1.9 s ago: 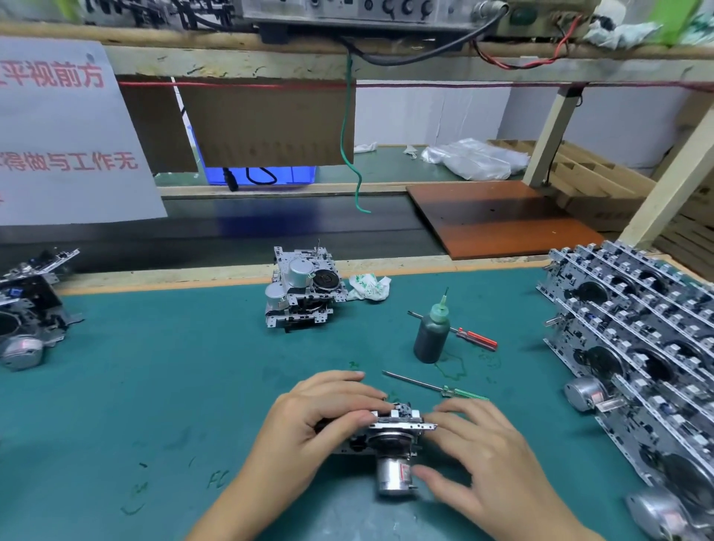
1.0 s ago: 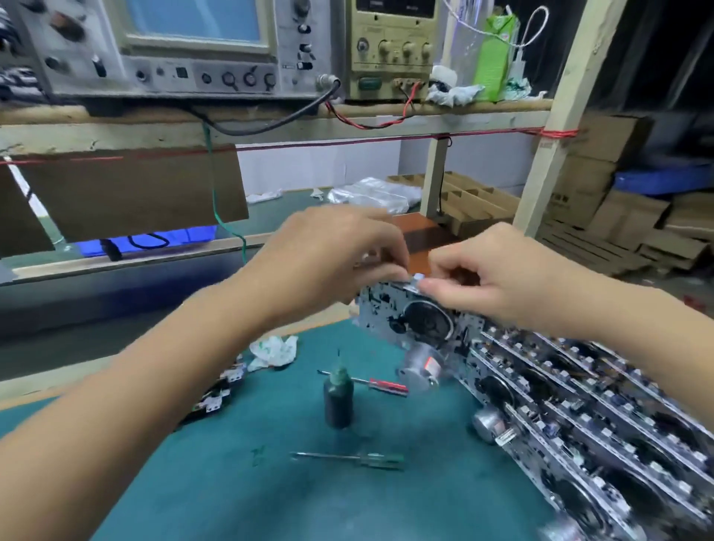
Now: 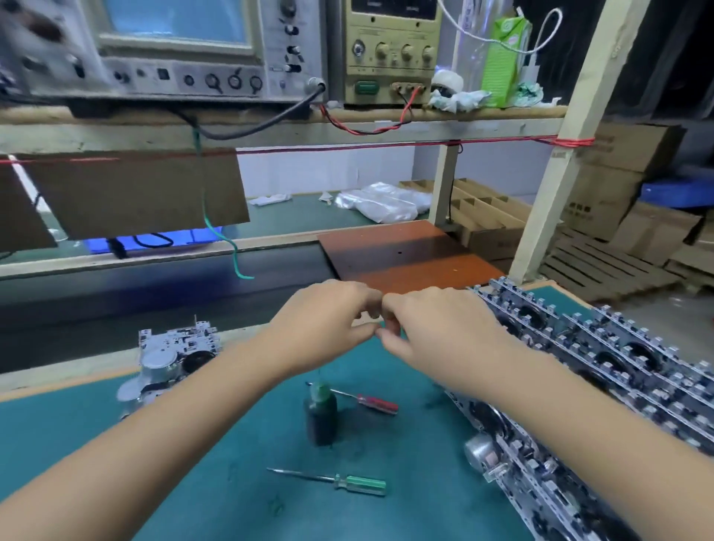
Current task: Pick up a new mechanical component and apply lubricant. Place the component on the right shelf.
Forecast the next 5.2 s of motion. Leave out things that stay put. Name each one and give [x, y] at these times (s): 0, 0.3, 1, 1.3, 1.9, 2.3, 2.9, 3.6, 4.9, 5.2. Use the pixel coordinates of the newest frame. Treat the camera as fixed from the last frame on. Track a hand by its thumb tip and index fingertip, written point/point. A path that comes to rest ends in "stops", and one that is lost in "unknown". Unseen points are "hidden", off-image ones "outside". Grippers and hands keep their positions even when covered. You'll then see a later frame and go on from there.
dark lubricant bottle with green nozzle: [321, 416] [321, 416] [321, 416] [321, 416] [321, 416] [313, 405] [320, 394] [320, 406] [321, 413] [320, 405]
crumpled green-stained white tissue: [265, 360] [265, 360] [265, 360] [265, 360] [265, 360] [276, 357] [294, 358] [260, 379] [276, 376] [277, 376]
left hand: [374, 320]/[389, 320] [123, 508]/[123, 527] outside outside outside [251, 373]/[258, 350] [269, 353]/[291, 353] [263, 375]/[250, 377] [256, 367]/[263, 374] [265, 383]/[265, 372]
right hand: [367, 320]/[384, 318] [85, 520]/[108, 495] outside outside [283, 526]/[293, 510] [298, 417]/[319, 393] [307, 384]/[312, 400] [314, 381]/[316, 415] [311, 384]/[309, 417] [310, 385]/[305, 388]

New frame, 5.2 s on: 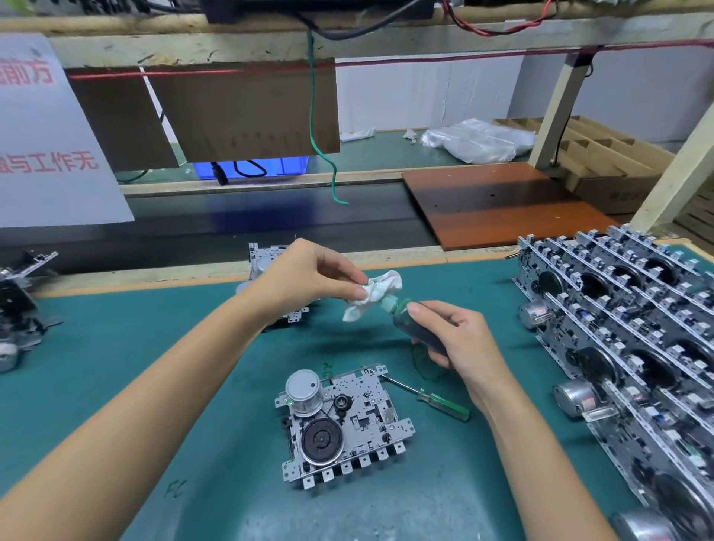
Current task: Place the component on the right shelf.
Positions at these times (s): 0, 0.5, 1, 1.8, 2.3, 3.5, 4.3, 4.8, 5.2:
metal cassette mechanism with motor: [343, 424] [343, 424] [341, 433] [333, 374] [326, 377] [313, 368] [328, 422] [323, 422] [290, 385]
dark lubricant bottle with green nozzle: [414, 323] [419, 321] [449, 294] [433, 324] [397, 343] [429, 307] [412, 326] stops
crumpled green-stained white tissue: [373, 293] [359, 301] [369, 324] stops
left hand: [363, 297]/[365, 287] [347, 285]/[356, 276] [320, 416]/[319, 387] [357, 334]/[370, 345] [337, 384]/[350, 399] [275, 364]/[344, 333] [321, 396]/[328, 371] [319, 383]/[319, 358] [231, 327]/[346, 336]
right hand: [406, 305]/[399, 308] [413, 304]/[405, 311] [443, 290]/[443, 290] [459, 289]/[428, 303] [394, 324]/[388, 318] [440, 287]/[430, 291] [324, 496]/[337, 349] [332, 489]/[326, 382] [303, 396]/[310, 414]

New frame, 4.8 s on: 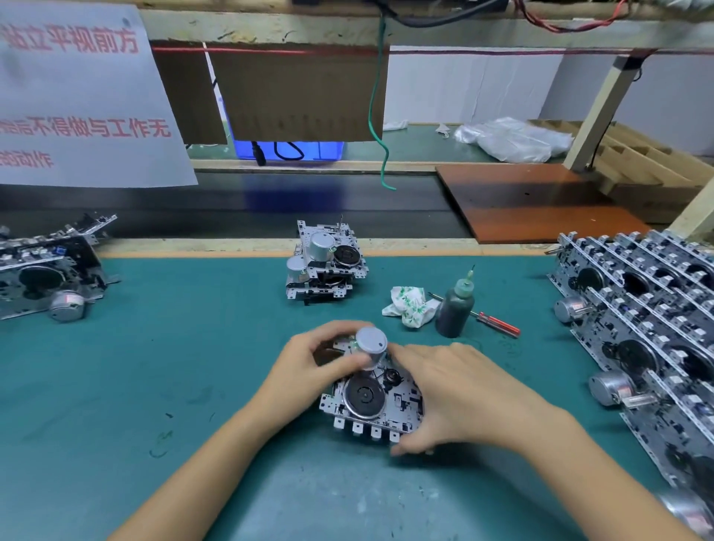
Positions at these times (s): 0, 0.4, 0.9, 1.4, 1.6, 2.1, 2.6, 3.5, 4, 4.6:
metal cassette mechanism with motor: [371, 388] [349, 348] [350, 347] [365, 360] [365, 361] [374, 361] [373, 359] [372, 404] [395, 386] [396, 390]
green-handled screwdriver: [471, 369] [471, 369] [450, 377] [434, 382] [444, 391] [457, 396] [452, 393] [467, 369] stops
left hand: [372, 350]/[372, 328] [305, 289]/[399, 310] [317, 295]/[381, 321] [334, 313]/[396, 339] [337, 314]/[395, 339] [344, 311]/[401, 336] [340, 310]/[401, 338] [353, 311]/[393, 382] [396, 447]/[338, 433] [396, 458]/[329, 436]
right hand: [382, 446]/[375, 352] [372, 355]/[367, 376] [412, 347]/[421, 355] [394, 358]/[414, 399] [393, 360]/[415, 400] [396, 360]/[445, 395] [396, 355]/[444, 404] [418, 429]/[425, 387] [424, 422]/[460, 415] [418, 427]/[460, 423]

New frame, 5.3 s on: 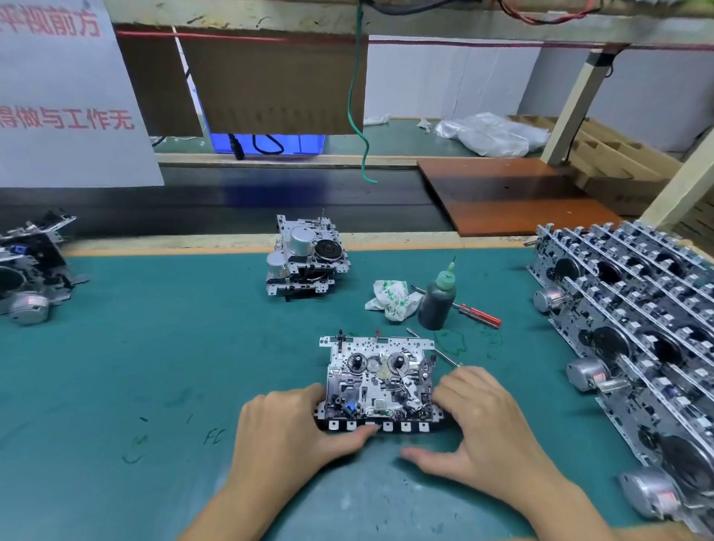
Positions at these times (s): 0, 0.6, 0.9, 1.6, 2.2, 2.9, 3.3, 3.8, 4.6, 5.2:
metal cassette mechanism with motor: [377, 384] [379, 385] [381, 384] [377, 388] [370, 374] [382, 376] [380, 375] [378, 378] [579, 297] outside
left hand: [372, 432]/[319, 434] [377, 450]/[312, 429] [378, 442]/[311, 433] [372, 426]/[314, 423] [337, 344]/[305, 372] [377, 351]/[397, 345] [378, 352]/[395, 345] [367, 349]/[375, 325] [595, 246]/[591, 238] outside
right hand: [396, 436]/[445, 421] [402, 421]/[448, 422] [403, 423]/[449, 421] [414, 400]/[446, 427] [413, 347]/[431, 382] [388, 381]/[392, 351] [410, 361]/[415, 347] [358, 357]/[399, 340] [602, 253]/[632, 271] outside

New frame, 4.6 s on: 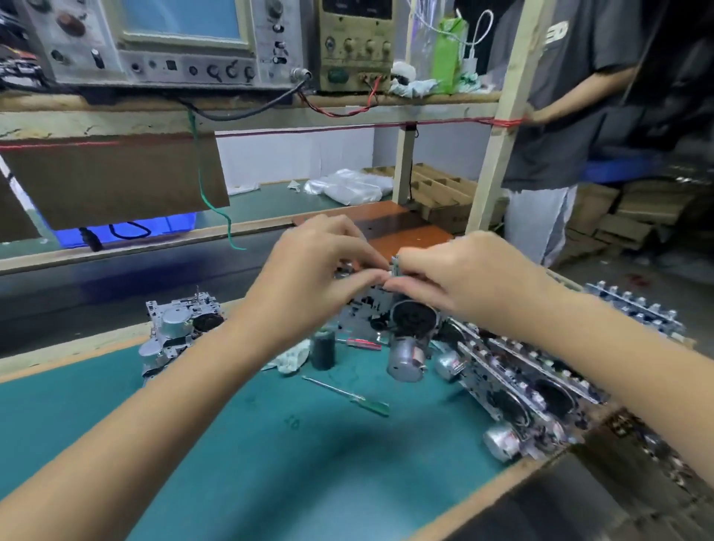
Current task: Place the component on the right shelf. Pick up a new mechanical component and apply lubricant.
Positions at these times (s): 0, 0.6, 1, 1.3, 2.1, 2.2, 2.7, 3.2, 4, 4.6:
metal cassette mechanism with motor: [390, 312] [511, 218] [500, 255] [497, 255] hidden hidden hidden hidden hidden hidden
metal cassette mechanism with motor: outside outside outside outside outside outside outside outside [264, 451] [288, 449]
left hand: [389, 274]/[387, 268] [486, 192]/[498, 185] [481, 234]/[483, 232] [487, 232]/[488, 225] outside outside outside outside [264, 391]/[268, 358] [256, 458]/[247, 417]
right hand: [388, 279]/[418, 285] [504, 189]/[520, 189] [492, 226]/[502, 227] [486, 223]/[492, 213] outside/[42, 540] outside outside outside [278, 445]/[279, 444] [301, 410]/[336, 433]

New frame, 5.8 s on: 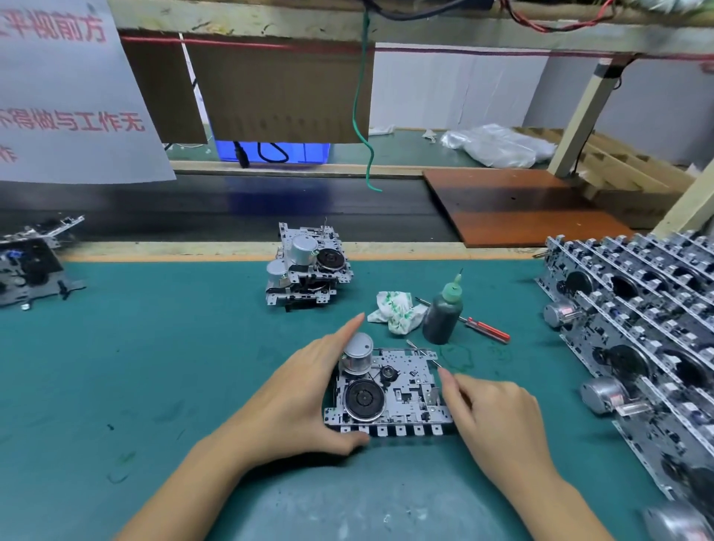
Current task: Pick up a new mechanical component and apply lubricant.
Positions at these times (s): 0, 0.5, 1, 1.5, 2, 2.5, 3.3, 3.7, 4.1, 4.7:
metal cassette mechanism with motor: [387, 390] [385, 394] [393, 375] [333, 342] [354, 367] [355, 371] [358, 371] [355, 360] [347, 353] [364, 371]
dark lubricant bottle with green nozzle: [443, 316] [443, 316] [443, 316] [443, 316] [443, 316] [443, 316] [443, 316] [443, 316] [443, 316] [467, 302]
green-handled screwdriver: [435, 363] [433, 360] [431, 357] [429, 354] [453, 388] [442, 404] [451, 401] [451, 393] [437, 368] [437, 368]
left hand: [372, 445]/[368, 313] [370, 466]/[366, 318] [368, 398]/[346, 310] [313, 294]/[368, 303] [325, 313]/[381, 341] [332, 314]/[386, 350] [335, 312]/[386, 345] [319, 306]/[384, 342] [294, 298]/[369, 329] [328, 316]/[396, 343]
right hand: [443, 369]/[471, 418] [389, 463]/[384, 330] [398, 432]/[387, 354] [400, 338]/[422, 352] [406, 351]/[414, 386] [386, 372]/[413, 419] [383, 372]/[439, 410] [397, 345]/[431, 406] [419, 329]/[420, 345] [465, 296]/[461, 288]

